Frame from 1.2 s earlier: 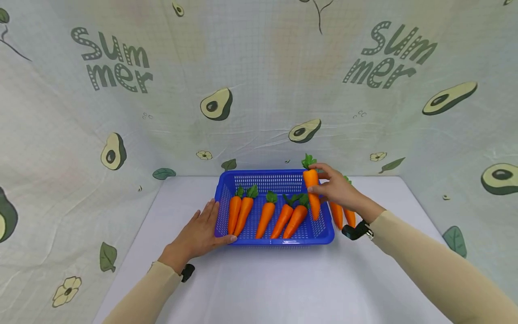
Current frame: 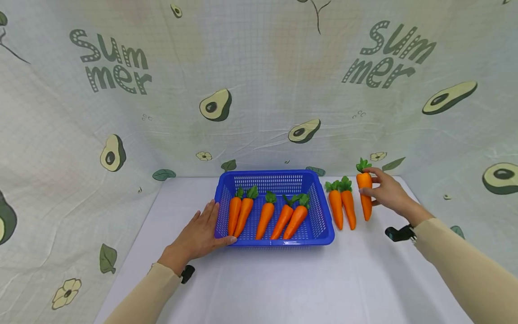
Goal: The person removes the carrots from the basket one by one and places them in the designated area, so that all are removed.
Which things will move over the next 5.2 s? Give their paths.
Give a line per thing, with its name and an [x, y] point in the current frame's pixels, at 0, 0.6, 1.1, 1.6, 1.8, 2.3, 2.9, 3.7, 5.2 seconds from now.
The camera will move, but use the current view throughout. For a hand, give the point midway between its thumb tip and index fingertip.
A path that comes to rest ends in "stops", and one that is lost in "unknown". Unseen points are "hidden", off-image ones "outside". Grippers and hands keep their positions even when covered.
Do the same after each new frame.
orange toy carrot with green leaves: [365, 193] [367, 204] [361, 208] [361, 208] [361, 209] [360, 209] [361, 210] [357, 205] [357, 205]
right hand: [366, 181] [368, 193] [364, 198] [365, 200] [365, 200] [365, 201] [369, 199] [351, 176] [250, 194]

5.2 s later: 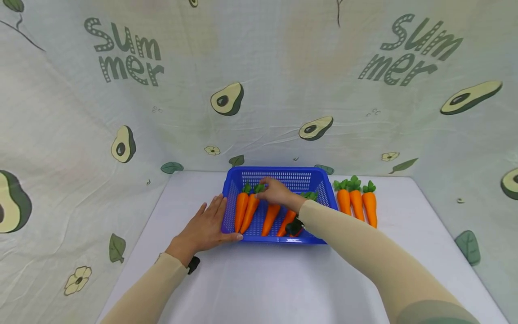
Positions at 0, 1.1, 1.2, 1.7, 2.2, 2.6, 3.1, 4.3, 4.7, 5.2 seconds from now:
orange toy carrot with green leaves: [271, 217] [263, 213] [263, 214] [264, 213] [257, 211] [267, 200] [287, 192] [333, 192] [358, 194] [387, 198]
right hand: [258, 191] [267, 196] [266, 195] [272, 205] [256, 202] [266, 188] [284, 181] [332, 178] [358, 178] [390, 186]

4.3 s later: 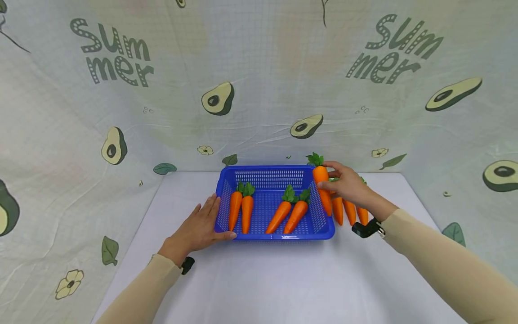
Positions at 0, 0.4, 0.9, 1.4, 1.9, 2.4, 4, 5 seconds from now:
orange toy carrot with green leaves: [324, 188] [348, 190] [376, 193] [384, 203] [382, 207] [378, 207] [374, 206] [373, 207]
right hand: [323, 174] [347, 174] [379, 181] [388, 193] [387, 197] [384, 198] [387, 195] [307, 170]

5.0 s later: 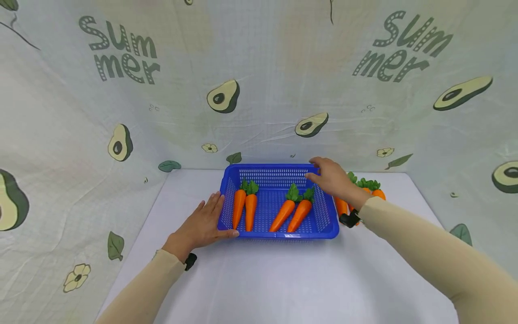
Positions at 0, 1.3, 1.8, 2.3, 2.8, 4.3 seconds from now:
orange toy carrot with green leaves: [251, 210] [253, 212] [256, 209] [256, 199] [261, 192] [306, 185]
right hand: [311, 169] [251, 205] [252, 203] [254, 189] [260, 179] [309, 170]

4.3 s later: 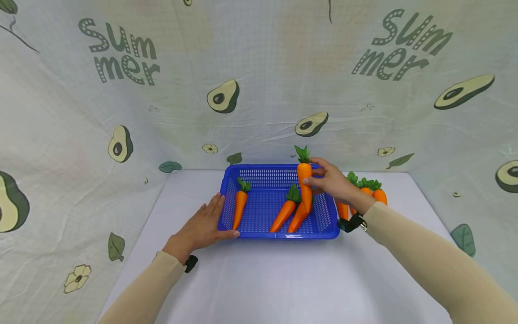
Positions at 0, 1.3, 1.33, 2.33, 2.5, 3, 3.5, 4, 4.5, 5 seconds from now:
orange toy carrot with green leaves: [305, 184] [363, 193] [365, 195] [361, 242] [359, 242] [359, 242] [358, 241] stops
right hand: [308, 169] [366, 179] [367, 181] [361, 229] [360, 231] [360, 233] [362, 226] [359, 193] [280, 173] [251, 196]

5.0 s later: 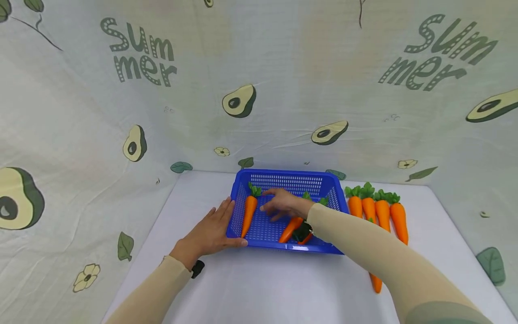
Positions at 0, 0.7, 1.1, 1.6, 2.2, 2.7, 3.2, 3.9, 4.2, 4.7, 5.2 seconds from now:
orange toy carrot with green leaves: [249, 213] [247, 213] [248, 209] [264, 199] [296, 191] [317, 191] [338, 194] [390, 217] [401, 235] [397, 258] [394, 264]
right hand: [262, 204] [249, 206] [248, 201] [262, 188] [295, 179] [316, 178] [338, 180] [392, 204] [402, 223] [400, 245] [394, 253]

